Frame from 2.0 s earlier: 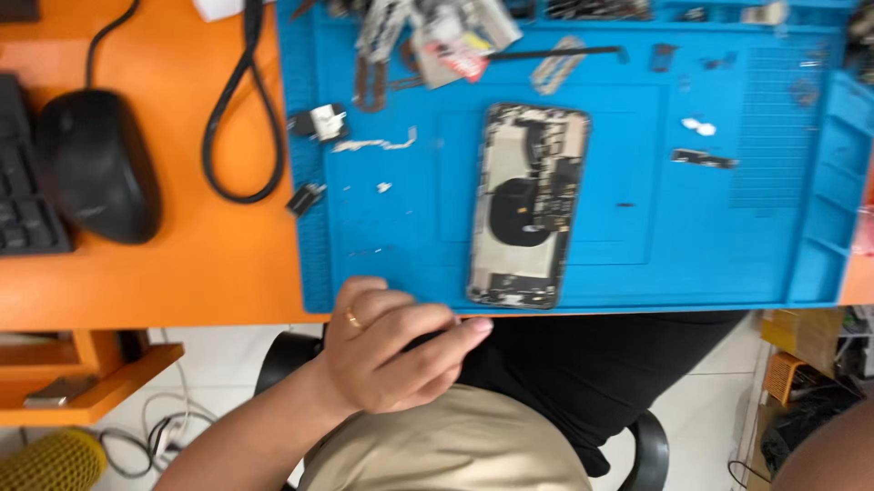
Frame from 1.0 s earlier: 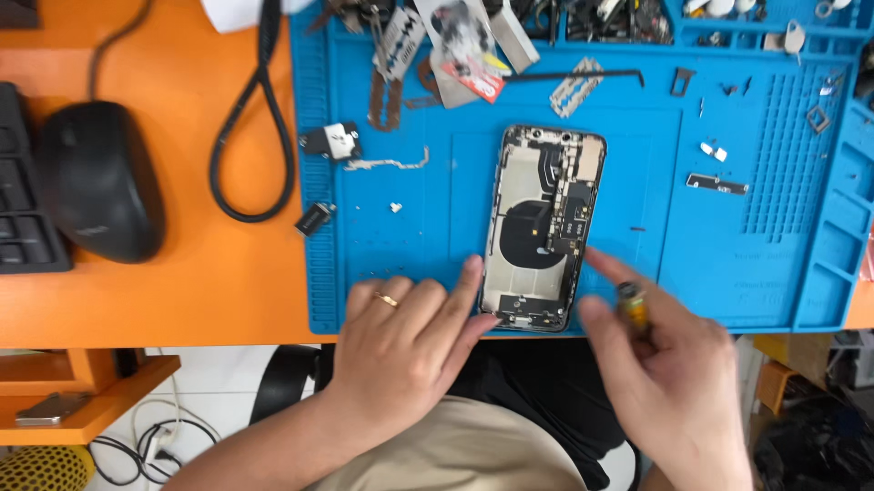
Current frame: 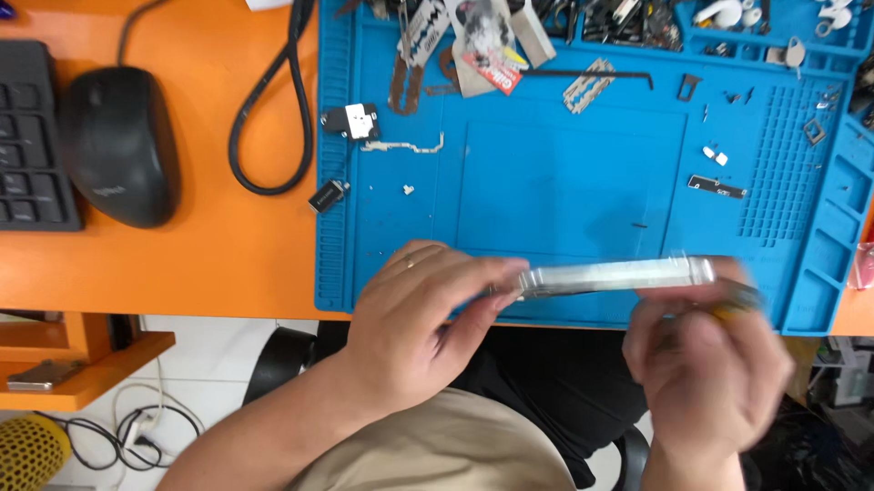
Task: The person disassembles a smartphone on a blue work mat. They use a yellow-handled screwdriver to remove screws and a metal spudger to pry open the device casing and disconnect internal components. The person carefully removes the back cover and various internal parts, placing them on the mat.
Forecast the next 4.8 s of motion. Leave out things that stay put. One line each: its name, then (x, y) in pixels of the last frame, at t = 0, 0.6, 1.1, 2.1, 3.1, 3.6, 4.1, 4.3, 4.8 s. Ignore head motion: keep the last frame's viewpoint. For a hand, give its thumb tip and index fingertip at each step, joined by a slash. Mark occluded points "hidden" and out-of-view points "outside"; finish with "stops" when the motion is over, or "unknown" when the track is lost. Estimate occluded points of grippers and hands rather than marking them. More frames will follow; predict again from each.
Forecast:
opened smartphone chassis: (608, 277) (618, 276) (616, 246) (588, 235) (550, 245) (400, 219) (568, 247) (578, 247) (578, 246)
yellow-handled screwdriver: (717, 311) (606, 351) (565, 330) (566, 311) hidden hidden (575, 330) (580, 309) (577, 305)
left hand: (508, 307)/(514, 273) (493, 287)/(511, 256) (504, 286)/(507, 238) (497, 277)/(503, 233) (478, 291)/(477, 261) (417, 289)/(406, 257) (489, 288)/(484, 237) stops
right hand: (693, 327)/(665, 309) (584, 354)/(585, 323) (539, 333)/(546, 310) (565, 332)/(595, 306) (503, 319)/(511, 308) (504, 343)/(530, 340) (559, 343)/(619, 321) (566, 325)/(625, 306) (560, 317)/(617, 299)

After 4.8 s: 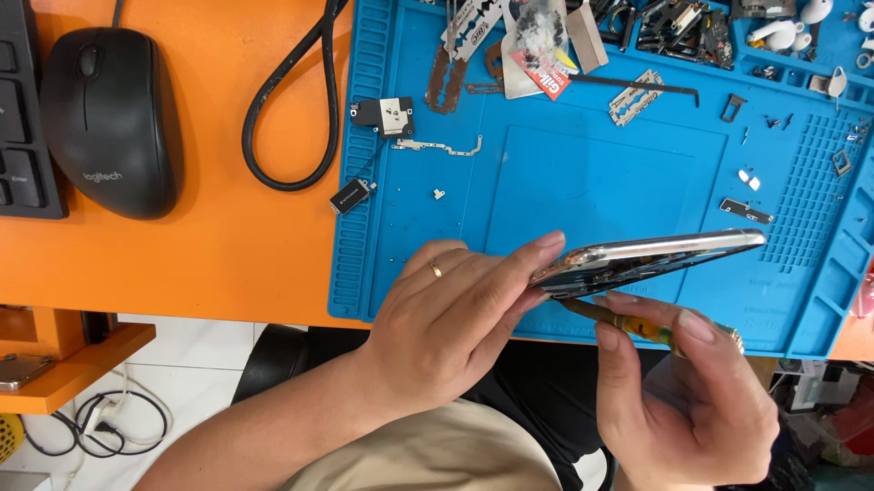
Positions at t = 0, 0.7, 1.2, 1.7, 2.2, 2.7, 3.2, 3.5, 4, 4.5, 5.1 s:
opened smartphone chassis: (639, 263) (646, 259) (533, 259) (590, 259) (628, 265) (586, 217) (587, 216) (590, 218) (592, 220) (629, 245) (640, 251)
yellow-handled screwdriver: (632, 325) (609, 322) (605, 319) (602, 316) (763, 365) (642, 364) (630, 364) (629, 364) (628, 363) (597, 342) (569, 328)
left hand: (538, 300)/(551, 249) (541, 291)/(560, 243) (516, 303)/(500, 268) (532, 299)/(519, 264) (535, 294)/(539, 250) (532, 278)/(504, 215) (531, 278)/(505, 214) (532, 279)/(507, 213) (532, 278)/(510, 212) (539, 287)/(537, 238) (534, 287)/(537, 243)
right hand: (609, 335)/(684, 323) (601, 325)/(647, 325) (635, 354)/(652, 331) (597, 342)/(634, 334) (737, 355)/(846, 386) (627, 365)/(724, 389) (611, 365)/(701, 389) (610, 363)/(696, 388) (609, 362)/(688, 383) (598, 352)/(641, 351) (557, 343)/(592, 319)

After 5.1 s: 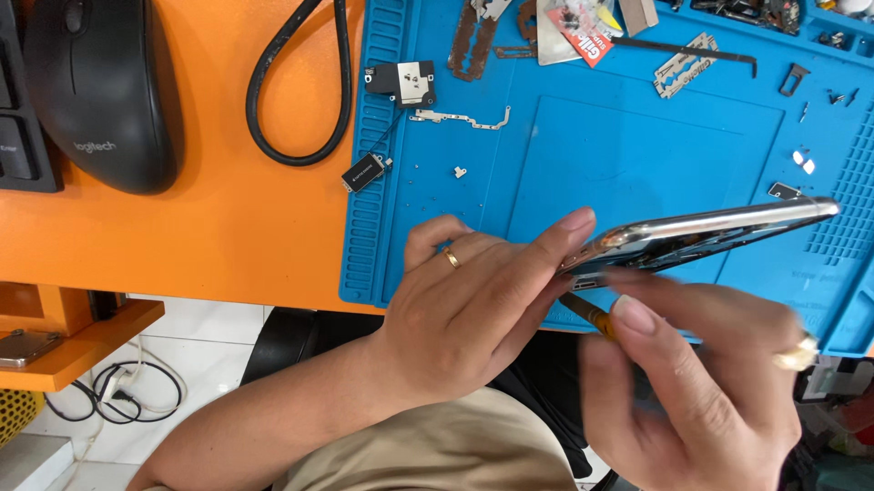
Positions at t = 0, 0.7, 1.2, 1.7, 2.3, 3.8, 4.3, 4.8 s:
opened smartphone chassis: (690, 240) (682, 236) (669, 226) (668, 225) (627, 225) (649, 207) (659, 215) (674, 218)
yellow-handled screwdriver: (601, 321) (627, 328) (651, 336) (667, 326) (747, 282) (645, 364) (647, 355) (582, 321)
left hand: (563, 276)/(573, 229) (561, 274)/(569, 228) (562, 271)/(567, 216) (560, 267)/(565, 213) (545, 283)/(531, 243) (554, 270)/(546, 228) (558, 268)/(553, 227) (552, 265)/(566, 218)
right hand: (585, 336)/(630, 313) (605, 328)/(686, 328) (626, 343)/(740, 343) (639, 326)/(747, 322) (722, 268)/(761, 285) (631, 377)/(650, 357) (624, 365)/(638, 343) (569, 339)/(565, 329)

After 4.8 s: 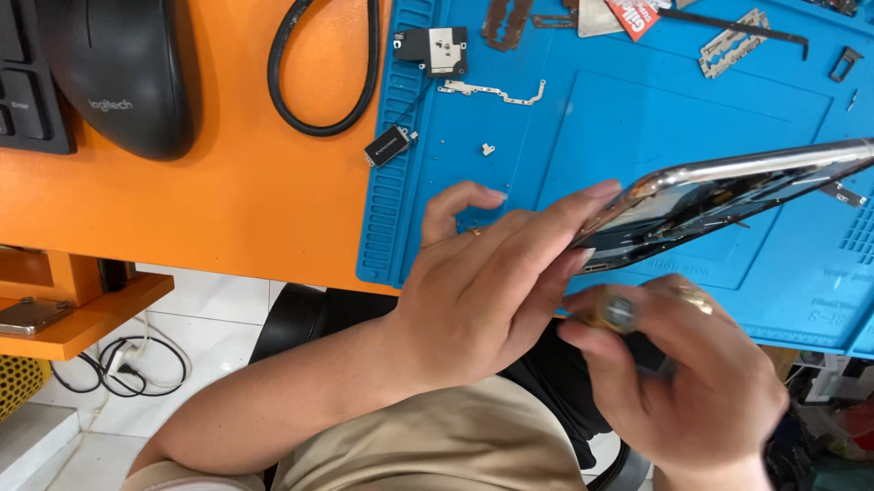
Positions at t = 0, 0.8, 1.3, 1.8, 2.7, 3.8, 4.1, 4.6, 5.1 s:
opened smartphone chassis: (717, 205) (712, 204) (714, 207) (716, 206) (702, 199) (659, 200) (628, 200) (540, 197) (593, 200)
yellow-handled screwdriver: (605, 311) (660, 337) (641, 321) (632, 294) (657, 323) (747, 289) (784, 307) outside hidden
left hand: (579, 251)/(599, 202) (574, 251)/(594, 204) (571, 252)/(594, 204) (571, 248)/(594, 201) (574, 251)/(585, 202) (573, 261)/(561, 222) (562, 264)/(541, 220) (532, 268)/(489, 227) (558, 275)/(524, 226)
right hand: (591, 328)/(586, 319) (628, 330)/(669, 323) (609, 316)/(630, 299) (620, 302)/(682, 294) (624, 325)/(758, 355) (728, 292)/(743, 298) (764, 299)/(766, 308) outside outside

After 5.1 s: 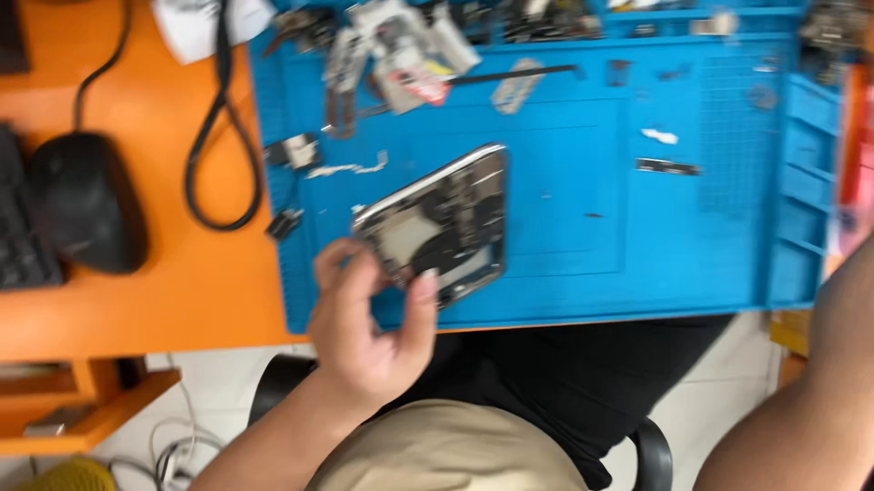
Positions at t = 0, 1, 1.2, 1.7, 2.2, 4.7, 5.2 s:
opened smartphone chassis: (437, 229) (472, 204) (470, 204) (476, 204) (472, 212) (459, 264) (493, 398)
left hand: (426, 294)/(384, 261) (439, 272)/(405, 225) (440, 271)/(407, 227) (435, 273)/(407, 237) (433, 279)/(405, 242) (432, 329)/(407, 251) (464, 408)/(476, 356)
right hand: (870, 197)/(818, 209) (473, 305)/(465, 317) (467, 311)/(463, 314) (476, 310)/(476, 310) (584, 224)/(587, 221) (809, 402)/(812, 401) outside

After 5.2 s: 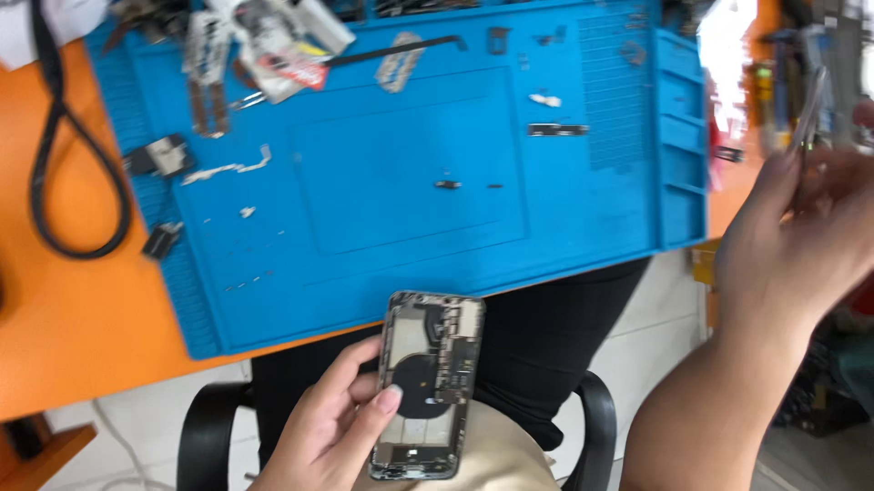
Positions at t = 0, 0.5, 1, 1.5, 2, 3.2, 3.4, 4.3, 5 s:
opened smartphone chassis: (427, 385) (433, 358) (454, 350) (442, 353) (447, 356) (438, 343) (389, 328) (374, 328) (377, 327)
metal tweezers: (808, 120) (736, 129) (736, 129) (736, 129) (736, 129) (736, 129) (736, 129) hidden hidden
left hand: (397, 400)/(407, 346) (400, 381)/(407, 324) (414, 385)/(425, 322) (409, 399)/(419, 338) (403, 391)/(415, 333) (277, 448)/(364, 296) (375, 460)/(291, 305) (374, 399)/(305, 293) (381, 397)/(308, 294)
right hand: (793, 163)/(799, 165) (681, 240)/(670, 263) (487, 334)/(495, 326) (481, 332)/(487, 333) (493, 335)/(524, 327) (514, 326)/(506, 286) (474, 353)/(487, 320) (463, 317)/(461, 310) (483, 329)/(480, 331)

